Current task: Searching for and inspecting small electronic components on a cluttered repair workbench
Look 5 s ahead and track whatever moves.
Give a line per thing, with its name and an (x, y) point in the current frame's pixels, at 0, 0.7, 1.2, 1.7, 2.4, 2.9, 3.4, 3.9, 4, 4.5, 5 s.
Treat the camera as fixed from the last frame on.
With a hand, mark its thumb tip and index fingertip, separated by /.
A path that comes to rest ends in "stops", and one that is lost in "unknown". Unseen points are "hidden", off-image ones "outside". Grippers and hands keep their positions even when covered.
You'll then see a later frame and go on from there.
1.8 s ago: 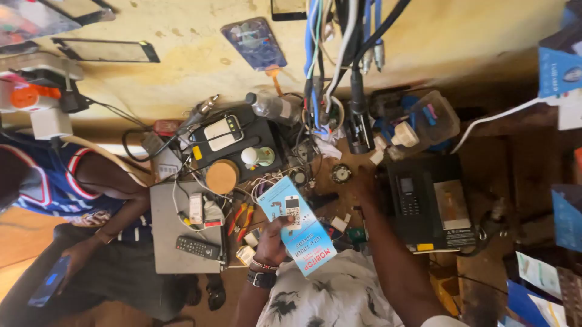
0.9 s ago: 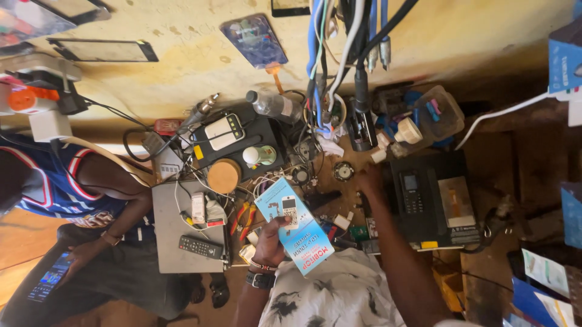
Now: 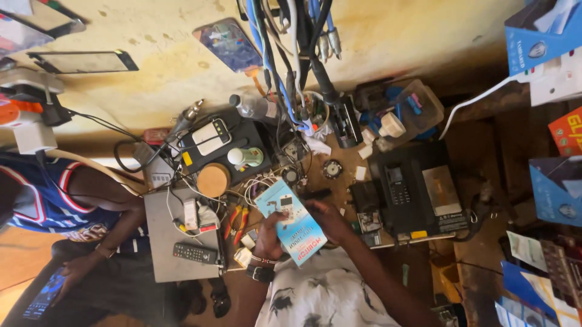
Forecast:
small white square component: (360, 174) hidden hidden hidden hidden hidden hidden hidden (348, 172) (349, 177) (349, 182)
left hand: (292, 208)/(296, 211) (278, 220)/(274, 210) (283, 212)/(284, 202) (283, 206)/(285, 204) (290, 207)/(290, 208) (288, 207)/(288, 214) (286, 208)/(285, 209) stops
right hand: (304, 215)/(298, 207) (352, 169)/(354, 167) (347, 168)/(348, 167) (355, 156)/(356, 152) (348, 164)/(348, 169) (350, 179)/(354, 170) (350, 167)/(353, 163) (347, 174)/(348, 169) (345, 169)/(347, 166) (350, 179)/(354, 169) (349, 180)/(355, 167)

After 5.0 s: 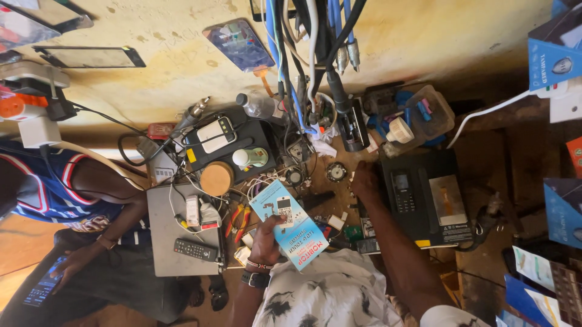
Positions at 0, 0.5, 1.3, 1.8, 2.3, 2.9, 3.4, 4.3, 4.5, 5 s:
light blue Mobitop LCD box: (288, 224) (291, 224) (293, 241) (295, 251) (298, 254) (321, 254) (317, 250) (311, 250) (288, 244) (287, 251)
small white square component: (354, 187) (354, 193) (347, 220) (352, 221) (352, 216) (344, 216) (336, 216) (346, 211) (349, 210) (347, 218)
left hand: (290, 212)/(290, 211) (293, 209)/(291, 214) (294, 228)/(295, 232) (295, 239)/(293, 246) (303, 240)/(299, 246) (327, 232)/(326, 237) (325, 236)/(324, 236) (314, 238)/(317, 229) (285, 232)/(293, 231) (282, 240)/(288, 240)
right hand: (353, 184)/(360, 171) (348, 194)/(349, 188) (346, 219)/(342, 209) (350, 221)/(346, 209) (362, 210)/(348, 202) (333, 210)/(324, 204) (345, 211)/(327, 204) (357, 201)/(339, 191) (354, 198)/(346, 199) (335, 222)/(339, 217)

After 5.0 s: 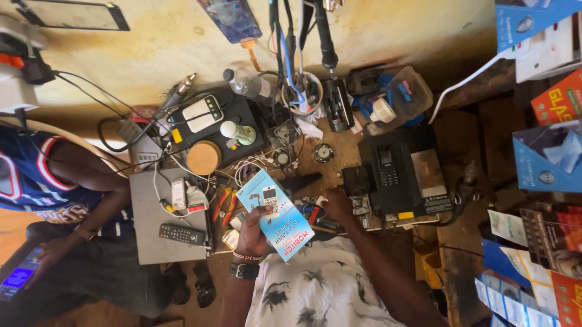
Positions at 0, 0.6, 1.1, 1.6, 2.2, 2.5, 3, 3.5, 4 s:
light blue Mobitop LCD box: (276, 214) (282, 226) (302, 222) (303, 222) (314, 232) (282, 208) (280, 214) (266, 219) (242, 211)
small white square component: (333, 193) (330, 202) (331, 204) (333, 208) (344, 216) (349, 202) (320, 227) (332, 245) (351, 241)
small white square component: (321, 201) (322, 187) (317, 187) (318, 190) hidden hidden hidden hidden hidden
left hand: (270, 203)/(277, 204) (280, 210)/(287, 215) (304, 214)/(305, 205) (299, 218)/(303, 212) (320, 228)/(325, 216) (287, 205)/(284, 182) (281, 209)/(282, 188) (269, 209)/(280, 197) (244, 200)/(247, 201)
right hand: (322, 202)/(325, 198) (321, 183)/(324, 189) (314, 187)/(315, 196) (330, 185)/(323, 195) (332, 203)/(320, 208) (347, 193)/(335, 193) (313, 224)/(312, 216) (327, 234)/(327, 227) (352, 228)/(352, 224)

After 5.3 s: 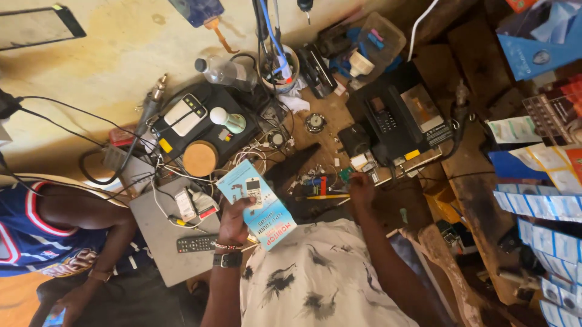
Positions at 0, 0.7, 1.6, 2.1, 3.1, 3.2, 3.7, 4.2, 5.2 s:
light blue Mobitop LCD box: (256, 204) (236, 228) (265, 219) (266, 224) (258, 194) (264, 189) (264, 183) (269, 190) (253, 194)
crumpled white paper: (295, 104) (295, 104) (295, 104) (295, 104) (302, 82) (309, 69) (321, 17) (307, 19) (298, 30)
left hand: (257, 197)/(257, 184) (234, 222)/(232, 212) (264, 220)/(262, 212) (263, 220)/(260, 222) (254, 190)/(243, 186) (266, 196)/(259, 184) (262, 181)/(261, 178) (267, 202)/(264, 187) (245, 188)/(245, 189)
right hand: (352, 177)/(353, 176) (314, 170)/(313, 168) (312, 130)/(309, 117) (317, 117)/(324, 99) (305, 95)/(304, 93) (311, 79)/(311, 77) (313, 31)/(319, 14) (313, 31)/(310, 18) (297, 137)/(295, 137)

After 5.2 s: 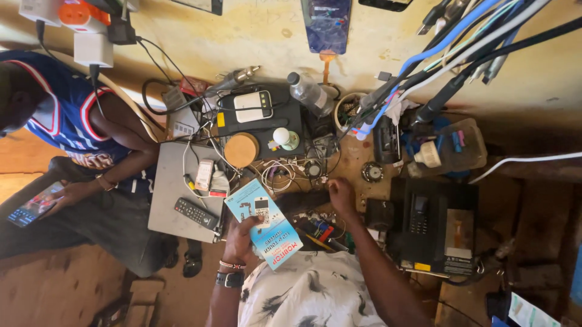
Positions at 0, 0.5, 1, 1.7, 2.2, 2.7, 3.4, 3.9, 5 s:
light blue Mobitop LCD box: (264, 223) (254, 236) (263, 230) (267, 224) (273, 223) (274, 222) (265, 231) (271, 225) (271, 225)
small round speaker with wire: (313, 169) (313, 169) (316, 178) (321, 192) (331, 190) (344, 197) (360, 147) (354, 152) (355, 162)
left hand: (261, 216)/(260, 213) (256, 223)/(257, 232) (262, 219)/(263, 227) (269, 213)/(269, 213) (273, 222)/(275, 215) (274, 211)/(272, 210) (267, 220)/(267, 219) (274, 216)/(268, 210) (268, 215)/(268, 214)
right hand: (331, 185)/(329, 183) (322, 171)/(320, 166) (311, 184)/(313, 181) (325, 192)/(321, 184) (327, 202)/(341, 172) (346, 196)/(346, 190) (359, 157)/(361, 153) (337, 181)/(346, 172) (346, 182)/(349, 177)

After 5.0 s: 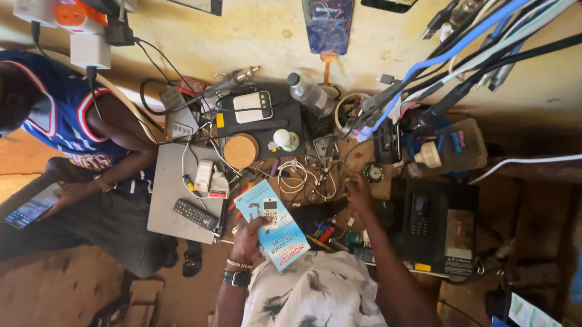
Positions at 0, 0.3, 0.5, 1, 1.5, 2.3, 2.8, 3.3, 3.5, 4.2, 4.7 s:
light blue Mobitop LCD box: (272, 224) (273, 224) (269, 227) (270, 229) (273, 225) (270, 221) (268, 225) (272, 225) (271, 225) (322, 218) (303, 215)
small round speaker with wire: (355, 160) (356, 162) (356, 157) (358, 144) stops
left hand: (268, 214)/(268, 214) (273, 215)/(272, 215) (266, 215)/(263, 214) (273, 248)/(266, 222) (273, 234)/(270, 217) (268, 221)/(269, 217) (265, 221)/(268, 222) (271, 232)/(270, 218) (268, 233)/(269, 218) (322, 206)/(317, 202) (311, 206)/(307, 204)
right hand: (346, 180)/(349, 174) (353, 164)/(355, 153) (353, 156)/(354, 153) (343, 176)/(340, 163) (347, 178)/(348, 177) (349, 174)/(353, 169) (345, 172)/(353, 161) (347, 172)/(356, 157) (346, 171)/(355, 164) (323, 209)/(320, 203) (348, 171)/(344, 160)

